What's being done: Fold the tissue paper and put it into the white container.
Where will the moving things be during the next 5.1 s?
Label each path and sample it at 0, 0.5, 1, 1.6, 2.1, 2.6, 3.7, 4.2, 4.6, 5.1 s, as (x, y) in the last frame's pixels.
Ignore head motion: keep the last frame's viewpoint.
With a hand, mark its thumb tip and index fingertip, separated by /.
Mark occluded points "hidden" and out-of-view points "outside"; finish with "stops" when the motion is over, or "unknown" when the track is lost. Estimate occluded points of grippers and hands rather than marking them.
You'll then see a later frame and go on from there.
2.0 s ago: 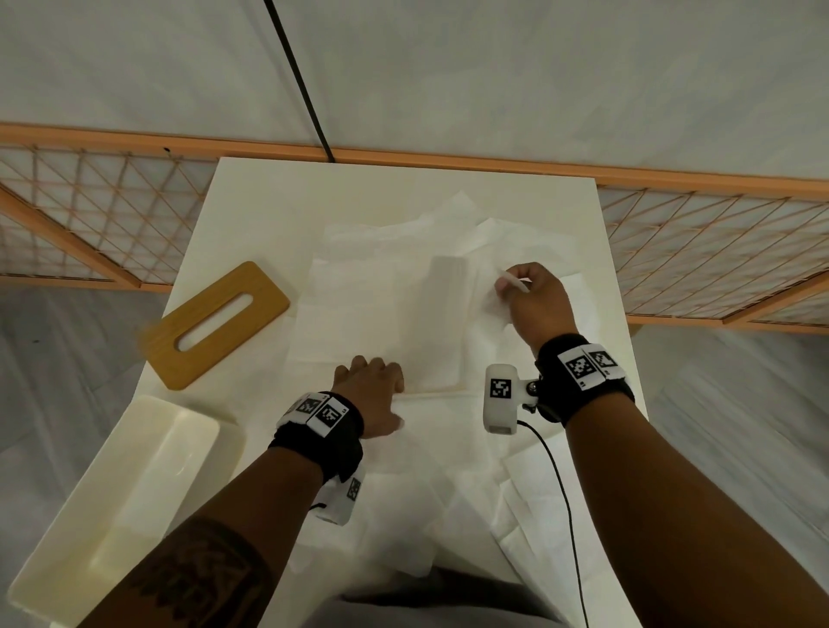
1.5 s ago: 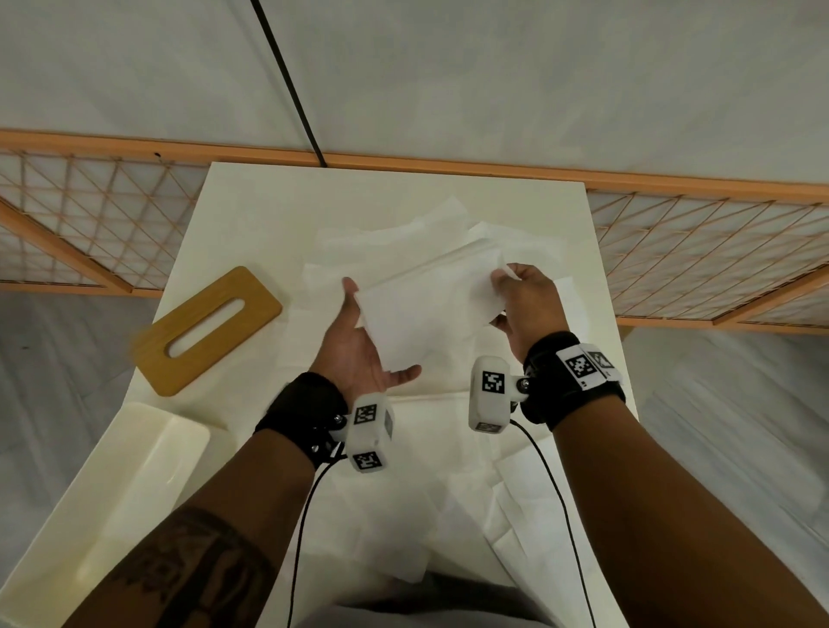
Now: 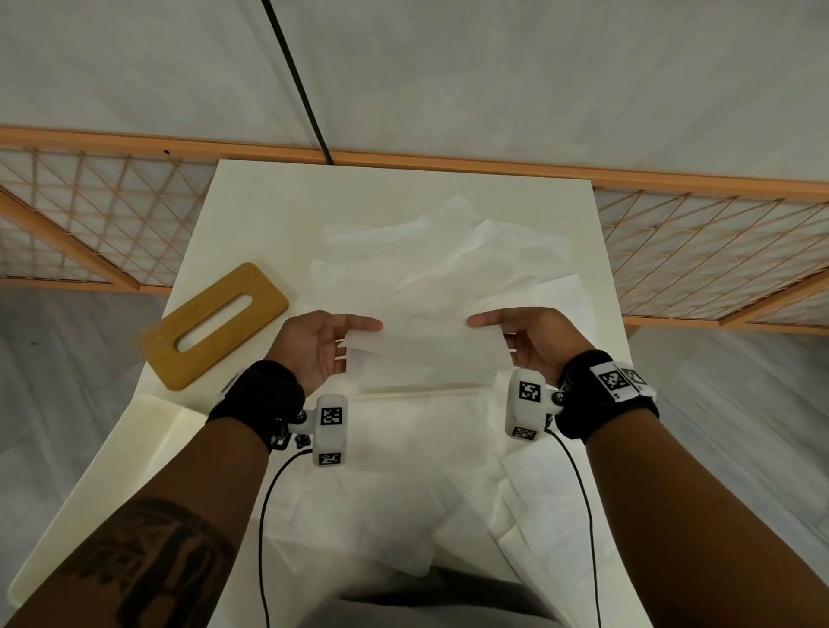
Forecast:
white tissue sheet: (425, 356) (421, 410) (420, 427) hidden hidden hidden hidden hidden hidden hidden
white tissue sheet: hidden hidden hidden (379, 342) (384, 330) (412, 336) (419, 355) (424, 381) (419, 410) (418, 430)
left hand: (342, 319)/(376, 329) (374, 410)/(367, 398) (377, 436)/(367, 419) (402, 414)/(402, 398) (406, 418)/(400, 401) (357, 299)/(368, 322) (347, 334)/(372, 336) (369, 358)/(369, 360) (367, 368)/(368, 375) (376, 426)/(372, 397)
right hand: (499, 330)/(472, 325) (482, 402)/(477, 388) (467, 381)/(481, 381) (398, 361)/(411, 363) (412, 341)/(422, 344) (458, 331)/(444, 317) (492, 314)/(465, 326) (470, 366)/(471, 353) (477, 388)/(482, 392) (469, 400)/(487, 412)

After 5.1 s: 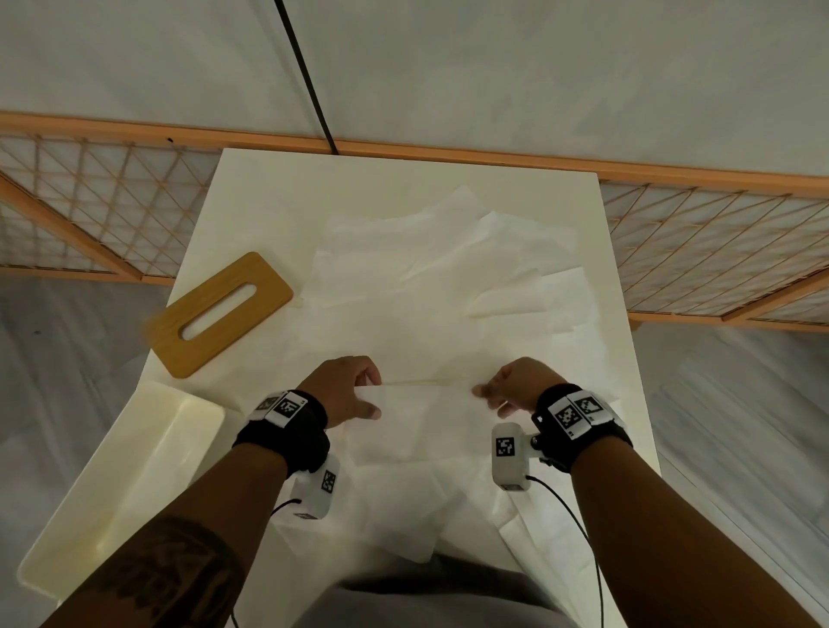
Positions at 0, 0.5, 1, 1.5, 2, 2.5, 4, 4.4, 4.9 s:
white tissue sheet: hidden (407, 341) (407, 341) (414, 338) (428, 324) (414, 333) (429, 348) (431, 360) (427, 390)
left hand: (381, 415)/(376, 386) (408, 407)/(398, 386) (408, 406)/(405, 392) (406, 405)/(404, 393) (408, 406)/(409, 394) (388, 302)/(367, 302) (353, 330)/(355, 323) (377, 325)/(368, 315) (367, 352)/(370, 354)
right hand: (473, 390)/(491, 403) (443, 359)/(449, 344) (430, 384)/(428, 377) (458, 339)/(458, 335) (441, 336)/(463, 322) (449, 322)/(450, 318) (500, 333)/(487, 331) (499, 340)/(475, 334) (484, 337)/(473, 357)

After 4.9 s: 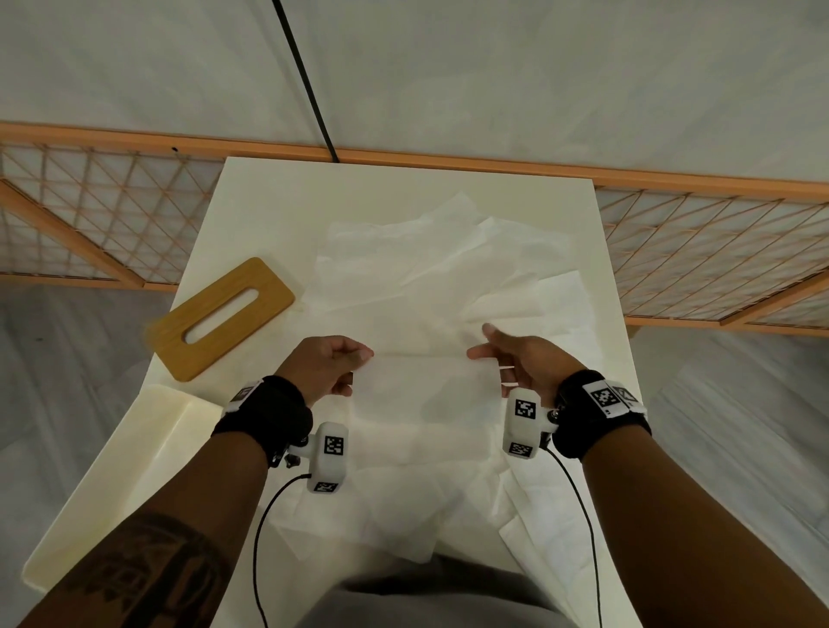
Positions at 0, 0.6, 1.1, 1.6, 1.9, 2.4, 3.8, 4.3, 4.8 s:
white tissue sheet: (426, 391) (414, 422) (417, 424) hidden hidden hidden hidden hidden hidden
white tissue sheet: hidden hidden hidden (443, 294) (442, 291) (467, 303) (428, 362) (415, 384) (418, 422)
left hand: (368, 354)/(370, 357) (359, 383)/(358, 390) (366, 396)/(348, 414) (367, 394)/(346, 397) (368, 386)/(350, 392) (367, 361)/(355, 369) (369, 353)/(377, 337) (364, 358)/(368, 363) (368, 426)/(352, 417)
right hand: (483, 339)/(471, 359) (472, 403)/(469, 393) (467, 402)/(471, 391) (451, 319)/(467, 324) (461, 292)/(466, 310) (506, 289)/(509, 302) (477, 349)/(466, 337) (481, 339)/(467, 353) (464, 402)/(475, 388)

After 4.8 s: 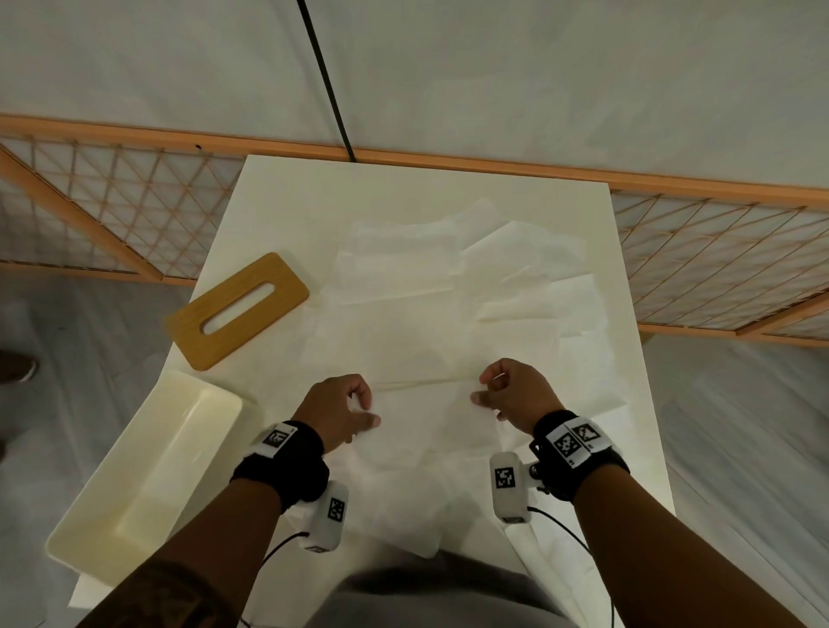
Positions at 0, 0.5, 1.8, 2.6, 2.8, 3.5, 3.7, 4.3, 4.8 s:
white tissue sheet: (399, 331) (399, 331) (430, 315) (459, 313) (456, 322) (440, 347) (436, 353) (429, 365) (417, 413)
left hand: (378, 420)/(363, 410) (384, 413)/(372, 399) (371, 333)/(364, 321) (390, 284)/(392, 304) (403, 293)/(419, 319) (366, 346)/(380, 332) (352, 343)/(370, 345) (370, 349)/(361, 345) (370, 410)/(358, 393)
right hand: (474, 399)/(485, 387) (447, 327)/(467, 315) (485, 298)/(488, 296) (499, 297)/(484, 290) (509, 301)/(495, 304) (502, 341)/(478, 329) (499, 331)/(476, 316) (483, 329)/(484, 343) (466, 376)/(483, 385)

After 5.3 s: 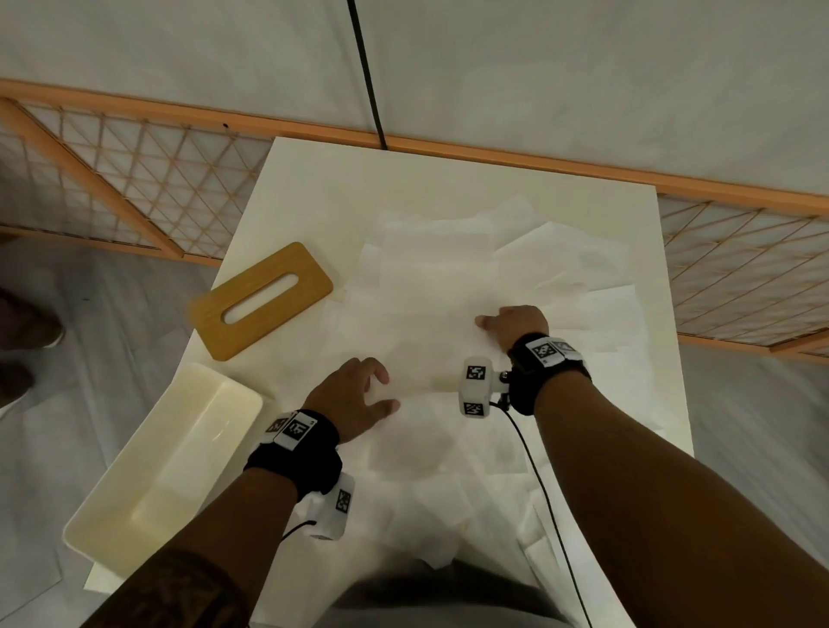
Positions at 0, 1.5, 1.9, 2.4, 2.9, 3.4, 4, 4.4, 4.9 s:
white tissue sheet: (430, 339) (461, 367) (454, 380) (443, 426) hidden hidden hidden hidden hidden
stack of folded white tissues: (435, 434) (435, 434) (435, 434) (435, 434) (472, 435) (483, 415) (433, 382) (417, 372) (210, 413)
left hand: (396, 401)/(384, 382) (374, 350)/(404, 356) (405, 373)/(406, 365) (411, 441)/(380, 422) (451, 433)/(449, 391) (447, 420)/(446, 402) (445, 365)/(415, 339) (420, 371)/(397, 316) (234, 396)/(225, 338)
right hand: (478, 312)/(496, 321) (545, 345)/(519, 341) (518, 374)/(511, 360) (502, 417)/(499, 411) (510, 413)/(515, 407) (546, 367)/(538, 386) (443, 339)/(463, 330) (453, 371)/(464, 312) (284, 386)/(269, 357)

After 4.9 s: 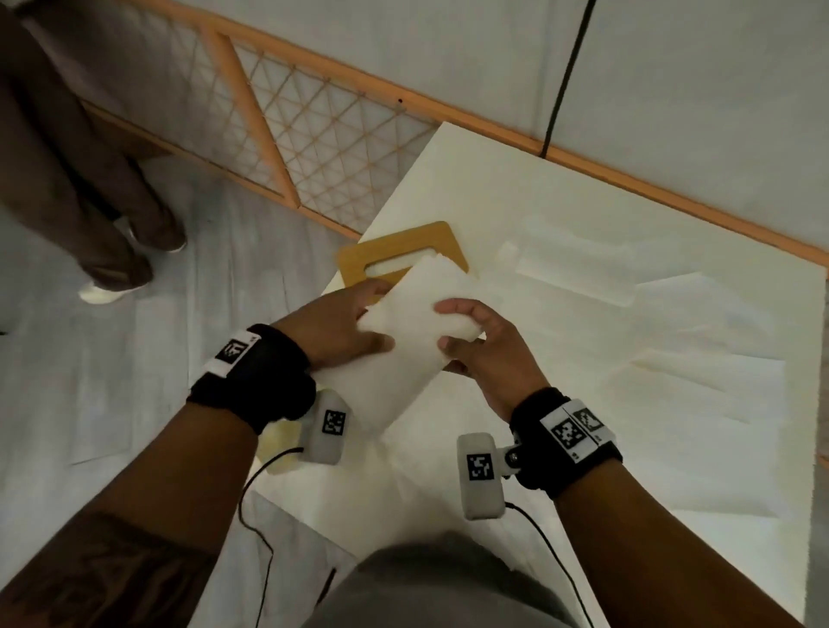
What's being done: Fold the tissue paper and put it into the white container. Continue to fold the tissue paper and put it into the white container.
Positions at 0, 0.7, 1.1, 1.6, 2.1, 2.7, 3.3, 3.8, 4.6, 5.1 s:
stack of folded white tissues: (399, 343) (320, 384) (330, 376) (350, 374) stops
white tissue sheet: hidden hidden hidden hidden (565, 404) (612, 405) (586, 377) (572, 402) (576, 429) (559, 427)
left hand: (399, 338)/(399, 285) (300, 392)/(317, 342) (315, 391)/(315, 364) (363, 354)/(360, 361) (537, 406)/(531, 365) (606, 389)/(610, 380) (546, 348)/(545, 345) (525, 369)/(521, 368) (510, 376)/(533, 390) (511, 398)/(510, 388)
right hand: (441, 343)/(438, 314) (340, 383)/(346, 364) (357, 381)/(354, 362) (437, 355)/(422, 349) (610, 451)/(607, 436) (652, 407)/(636, 390) (636, 406)/(621, 396) (636, 412)/(614, 408) (643, 443)/(626, 415) (621, 437)/(624, 422)

